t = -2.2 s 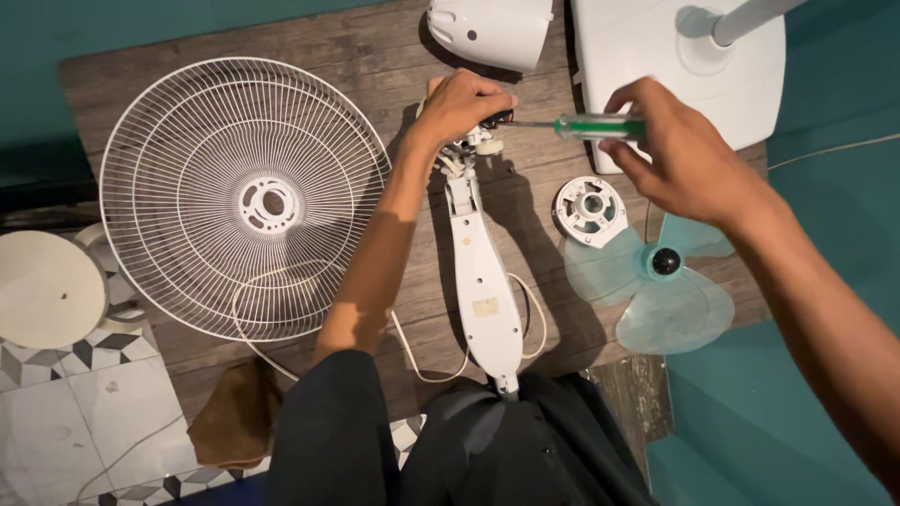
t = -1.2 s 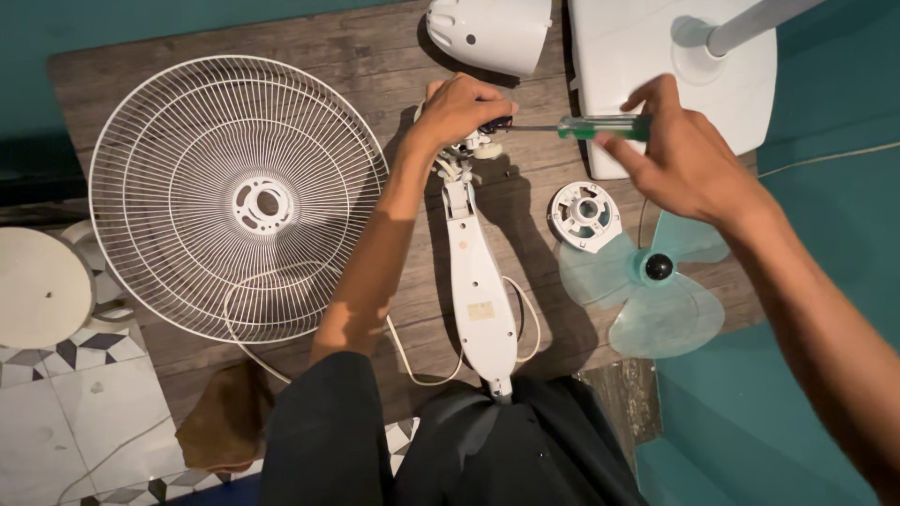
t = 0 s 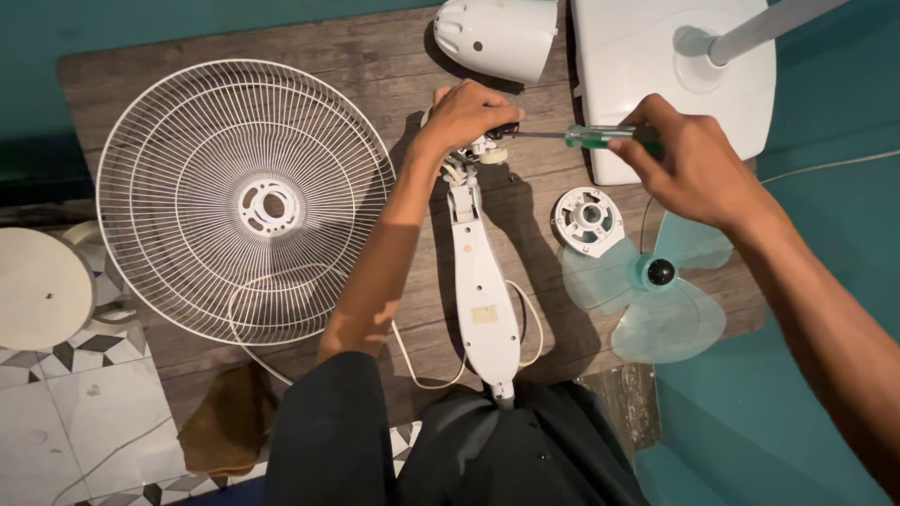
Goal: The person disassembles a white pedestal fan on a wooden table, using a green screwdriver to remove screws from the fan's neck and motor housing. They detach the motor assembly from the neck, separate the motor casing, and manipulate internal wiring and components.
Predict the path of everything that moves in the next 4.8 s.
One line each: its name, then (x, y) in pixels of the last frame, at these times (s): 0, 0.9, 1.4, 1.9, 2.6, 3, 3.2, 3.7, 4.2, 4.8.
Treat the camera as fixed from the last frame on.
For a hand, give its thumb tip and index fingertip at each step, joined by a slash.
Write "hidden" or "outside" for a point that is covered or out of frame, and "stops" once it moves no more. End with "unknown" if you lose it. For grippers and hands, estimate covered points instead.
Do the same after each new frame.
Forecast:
green-handled screwdriver: (588, 136) (591, 136) (590, 137) (590, 136) (578, 140) (596, 129) (595, 135) (577, 125) (570, 120) (566, 129)
left hand: (519, 116)/(506, 125) (522, 118)/(509, 124) (520, 117)/(508, 123) (521, 117)/(506, 129) (522, 117)/(510, 124) (525, 115)/(513, 120) (526, 115)/(513, 123) (496, 114)/(486, 123) (492, 117)/(481, 125) (492, 119)/(482, 129)
right hand: (617, 144)/(634, 135) (618, 149)/(637, 119) (617, 150)/(634, 112) (616, 154)/(636, 119) (594, 160)/(610, 134) (622, 145)/(646, 112) (623, 155)/(640, 127) (597, 132)/(621, 109) (594, 122)/(614, 111) (592, 128)/(613, 126)

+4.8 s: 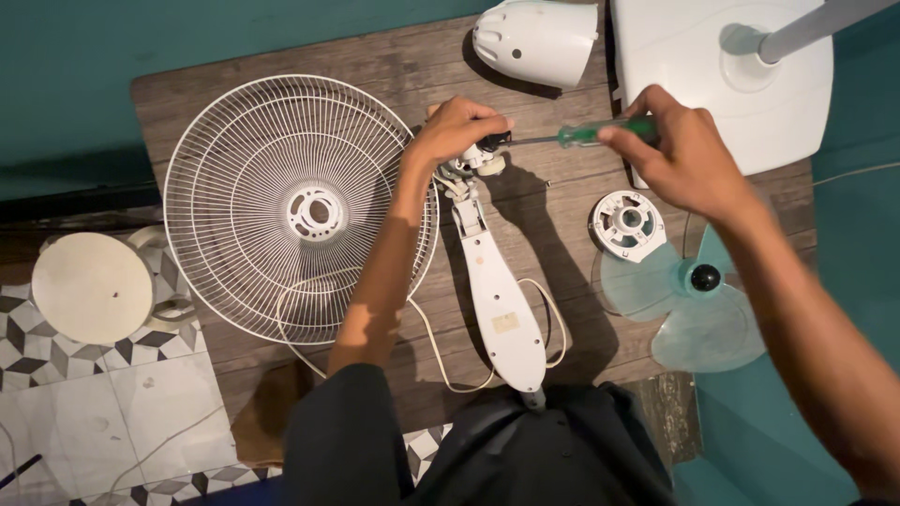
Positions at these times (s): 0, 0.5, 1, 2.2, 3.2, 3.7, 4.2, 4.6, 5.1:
right hand: (606, 134)/(630, 131) (608, 135)/(622, 121) (602, 150)/(611, 119) (592, 135)/(612, 101) (597, 125)/(617, 117) (617, 115)/(625, 150) (592, 145)/(612, 97) (600, 123)/(626, 126) (609, 124)/(628, 111)

